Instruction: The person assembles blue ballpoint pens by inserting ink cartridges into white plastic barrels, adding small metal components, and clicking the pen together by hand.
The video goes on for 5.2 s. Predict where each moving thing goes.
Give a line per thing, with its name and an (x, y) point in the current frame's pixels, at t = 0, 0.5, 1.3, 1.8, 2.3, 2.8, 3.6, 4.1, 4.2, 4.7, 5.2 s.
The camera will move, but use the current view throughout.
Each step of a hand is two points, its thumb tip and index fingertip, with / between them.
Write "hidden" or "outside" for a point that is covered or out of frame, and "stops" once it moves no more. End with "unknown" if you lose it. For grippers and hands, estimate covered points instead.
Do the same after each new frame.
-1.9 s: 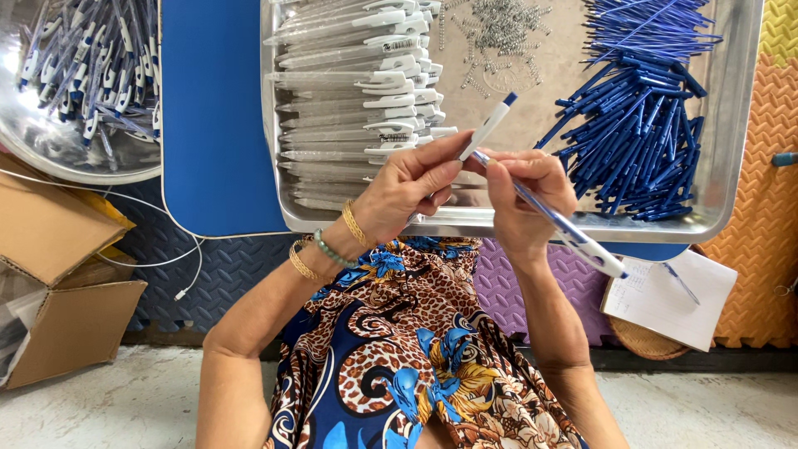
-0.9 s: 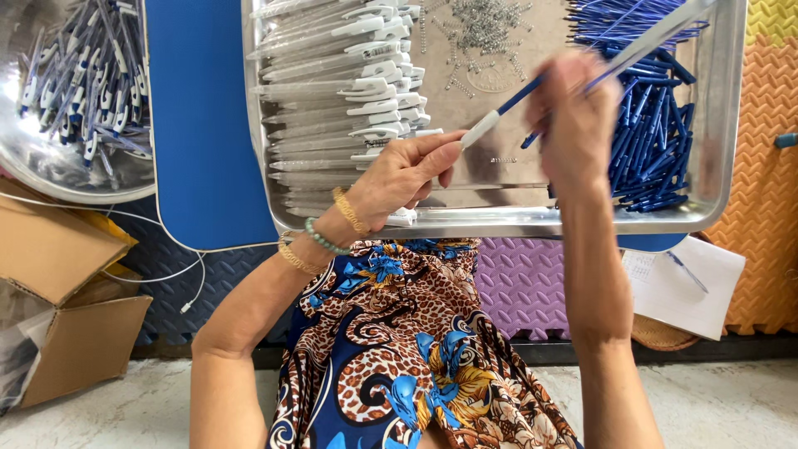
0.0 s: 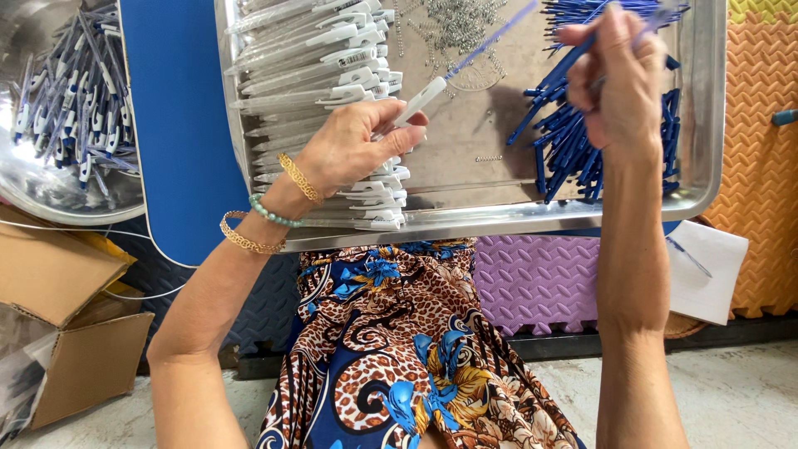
clear pen with white clip and blue button: (648, 27) (658, 19) (721, 40) (754, 51) (586, 154) (468, 159) (506, 107) (509, 86) (513, 86) (517, 102) (483, 103)
clear pen barrel with white clip: (407, 112) (416, 102) (466, 28) (330, 93) hidden hidden hidden hidden hidden hidden hidden
dark blue pen plunger: (569, 60) (580, 34) hidden hidden hidden hidden hidden hidden hidden hidden hidden
thin blue ink refill: (489, 42) (545, 49) hidden hidden hidden hidden hidden hidden hidden hidden hidden
bunch of blue and white pens: hidden hidden hidden hidden hidden hidden hidden hidden (124, 79) (69, 120) (134, 146)
left hand: (422, 134)/(424, 133) (432, 117)/(431, 108) (468, 54)/(451, 45) (329, 107)/(330, 92) (279, 129)/(252, 85) (265, 128)/(242, 84) (162, 107)/(100, 109) (188, 97)/(127, 86) (172, 110)/(135, 99) (111, 148)/(98, 137) (170, 185)/(154, 156)
right hand: (611, 12)/(592, 41) outside/(594, 23) outside (704, 58)/(682, 72) (560, 160)/(567, 163) (482, 169)/(482, 157) (490, 125)/(493, 120) (487, 106)/(488, 103) (488, 107)/(490, 106) (498, 121)/(500, 117) (471, 122)/(488, 130)

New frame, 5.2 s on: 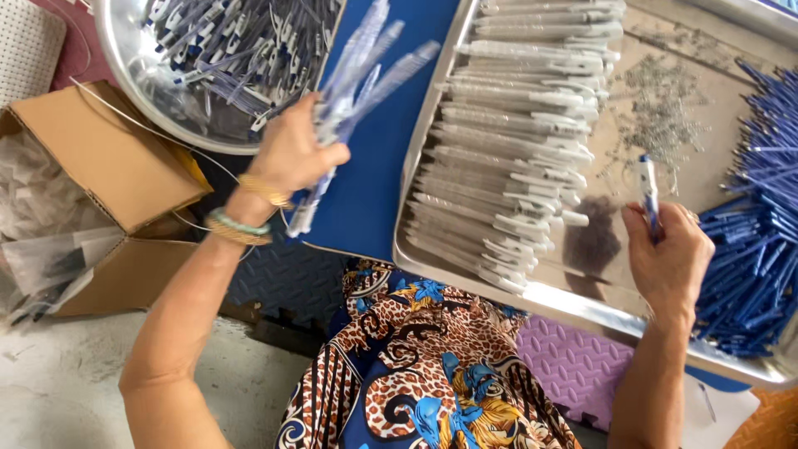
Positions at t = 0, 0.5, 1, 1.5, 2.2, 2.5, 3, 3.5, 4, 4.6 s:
clear pen with white clip and blue button: (650, 200) (627, 195) (627, 196) (623, 199) (660, 223) (619, 203) (674, 209) outside (711, 303) (655, 352)
bunch of blue and white pens: (347, 110) (390, 126) (385, 142) stops
clear pen barrel with white clip: hidden (409, 123) (390, 122) (358, 135) (380, 150) (499, 202) (541, 234) (561, 255) (569, 257) (580, 256)
dark blue pen plunger: hidden hidden hidden hidden (447, 214) (488, 212) (558, 208) (632, 205) (631, 204) (643, 196)
left hand: (344, 152)/(335, 117) (387, 148)/(369, 112) (344, 168)/(375, 137) (331, 158)/(345, 145) (411, 176)/(398, 148) (531, 233)/(524, 209) (558, 251)/(585, 235) (566, 264)/(589, 246) (577, 269)/(601, 240) (596, 267)/(610, 231)
right hand: (628, 210)/(640, 224) (622, 211)/(629, 206) (616, 213)/(627, 206) (613, 215)/(619, 210) (601, 228)/(592, 237) (563, 235)/(547, 226) (608, 235)/(607, 219) outside/(694, 243) (616, 261)/(636, 262) (607, 256)/(618, 263)

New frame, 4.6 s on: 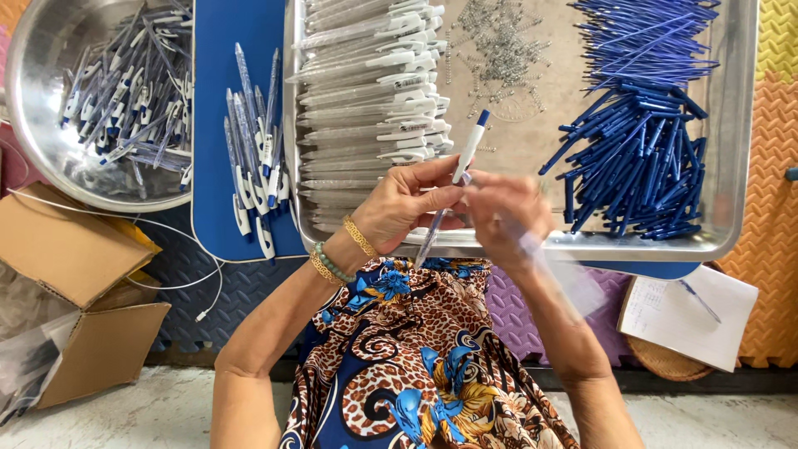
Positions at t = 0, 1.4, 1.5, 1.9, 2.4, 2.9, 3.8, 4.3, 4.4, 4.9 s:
clear pen with white clip and blue button: (542, 253) (597, 43) (598, 53) (611, 72) (627, 95) (580, 104) (630, 76) (596, 62) (612, 59) (581, 64)
clear pen barrel with white clip: (451, 190) (428, 177) (431, 175) (443, 162) (477, 126) (498, 104) (480, 132) (391, 133) (371, 119) hidden
dark blue pen plunger: (483, 117) (532, 81) (533, 88) stops
left hand: (464, 194)/(472, 159) (444, 162)/(459, 148) (449, 159)/(466, 144) (464, 146)/(480, 133) (492, 136)/(499, 120) (517, 112)/(490, 104) (512, 151)/(469, 136) (386, 148)/(383, 131) (359, 126)/(367, 114) (358, 5)/outside
right hand: (474, 181)/(485, 184) (571, 45)/(568, 33) (547, 61)/(531, 61) (670, 25)/(661, 54) (571, 103)/(537, 110) (534, 105)/(518, 114) (608, 81)/(619, 103) (612, 74)/(614, 67) (616, 66)/(619, 45) (571, 73)/(584, 63)

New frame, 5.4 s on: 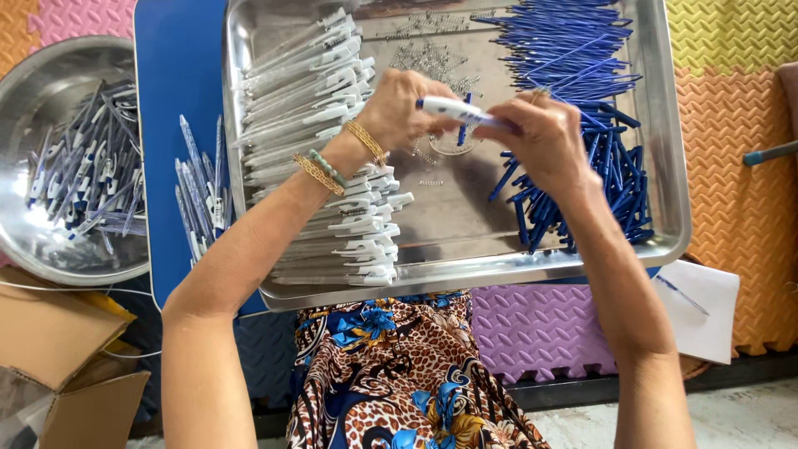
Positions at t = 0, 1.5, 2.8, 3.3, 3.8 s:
clear pen with white clip and blue button: (476, 116) (648, 125) (527, 189) (541, 235) (513, 245)
clear pen barrel with white clip: hidden hidden (436, 242) (409, 232) (407, 236)
dark blue pen plunger: hidden hidden (478, 169) (430, 167) (440, 178)
left hand: (459, 126)/(463, 106) (200, 215)/(191, 201) (395, 264)/(409, 224) (409, 246)/(420, 205) (411, 243)/(421, 208)
right hand: (479, 131)/(488, 116) (635, 134)/(643, 155) (472, 191)/(491, 172) (493, 218)/(489, 217) (451, 230)/(462, 227)

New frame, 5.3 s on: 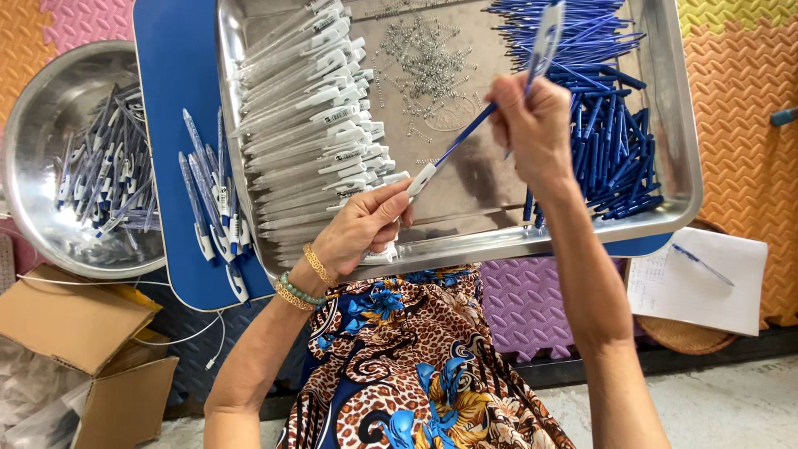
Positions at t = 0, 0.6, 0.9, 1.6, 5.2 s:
clear pen with white clip and blue button: (535, 72) (606, 43) (604, 41) (622, 21) (616, 175)
clear pen barrel with white clip: (399, 206) (369, 195) (349, 154) (426, 73) hidden
dark blue pen plunger: (474, 125) (542, 77) (537, 76) hidden hidden
thin blue ink refill: (444, 156) (473, 126) (466, 119) (460, 70) hidden
left hand: (405, 200)/(422, 182) (386, 192)/(407, 196) (383, 162)/(375, 162) (431, 91)/(430, 82) unknown
right hand: (500, 83)/(493, 108) (578, 38)/(560, 64) (572, 37)/(557, 63) (596, 12)/(591, 12) (598, 177)/(601, 177)

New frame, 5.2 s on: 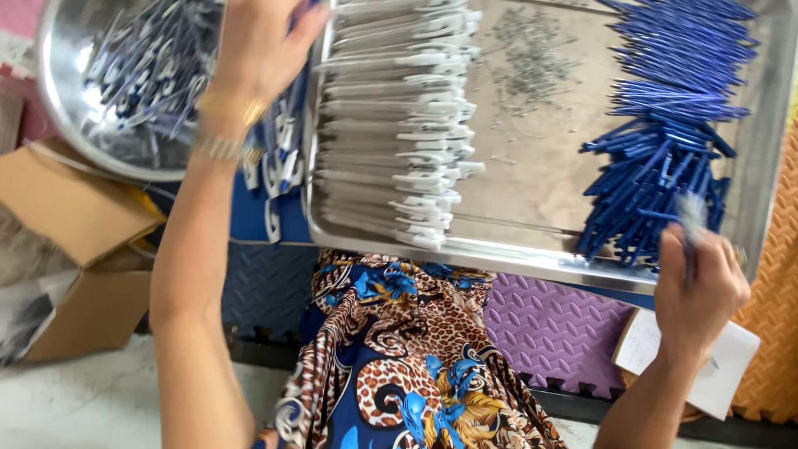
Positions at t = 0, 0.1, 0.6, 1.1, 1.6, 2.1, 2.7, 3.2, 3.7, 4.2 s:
clear pen with white clip and blue button: (690, 237) (701, 267) (627, 261) (365, 245) (526, 173) (567, 237) (535, 249) (532, 262) (480, 304) (566, 169)
clear pen with white clip and blue button: hidden hidden (236, 131) (324, 189) (421, 231) (423, 224) (426, 221) (430, 219) (437, 210) (463, 215)
right hand: (671, 234)/(672, 234) (672, 259)/(650, 254) (609, 259)/(577, 270) (374, 247)/(370, 225) (483, 208)/(478, 191) (484, 220)/(512, 215) (454, 223)/(475, 223) (453, 224)/(475, 228) (441, 227)/(439, 239) (497, 186)/(488, 182)

